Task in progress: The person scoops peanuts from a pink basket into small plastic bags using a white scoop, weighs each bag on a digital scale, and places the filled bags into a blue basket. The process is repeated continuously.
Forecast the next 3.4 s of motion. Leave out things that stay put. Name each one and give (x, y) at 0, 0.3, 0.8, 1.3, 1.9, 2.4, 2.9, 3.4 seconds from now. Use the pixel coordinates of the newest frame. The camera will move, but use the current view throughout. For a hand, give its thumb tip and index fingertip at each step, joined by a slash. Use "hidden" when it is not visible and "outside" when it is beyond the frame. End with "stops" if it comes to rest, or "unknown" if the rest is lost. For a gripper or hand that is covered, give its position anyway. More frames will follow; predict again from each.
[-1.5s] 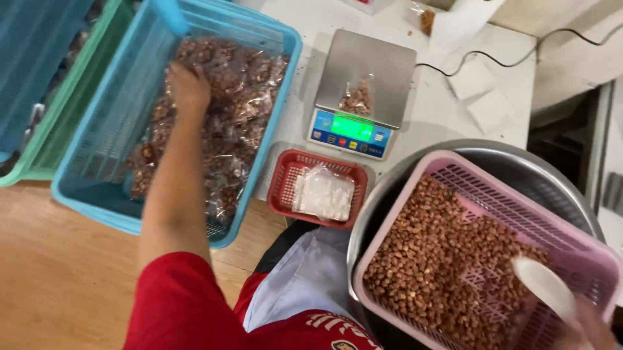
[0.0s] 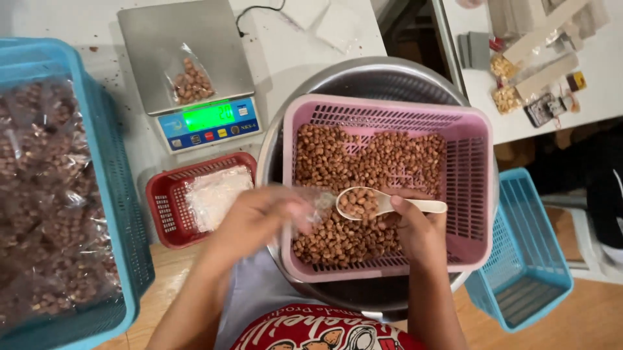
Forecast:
white plastic scoop: (382, 203) (410, 190) (463, 182) (468, 200) (391, 190) (386, 194) (420, 204) (435, 196)
small clear bag of peanuts: (191, 81) (191, 81) (191, 81) (140, 25) (366, 237) (366, 251) (179, 81) (179, 81)
small clear bag of peanuts: (310, 209) (328, 226) (309, 155) (185, 76) (185, 76) (185, 76) (119, 46) (77, 170)
left hand: (305, 204)/(312, 203) (336, 226)/(340, 213) (317, 155)/(322, 160) (144, 13)/outside (371, 213)/(383, 212) (372, 213)/(397, 235) (125, 32)/(121, 25) (91, 187)/(105, 177)
right hand: (394, 200)/(395, 196) (420, 187)/(416, 175) (471, 222)/(480, 192) (480, 219)/(484, 208) (401, 190)/(403, 181) (392, 190)/(394, 183) (429, 203)/(425, 200) (443, 195)/(433, 191)

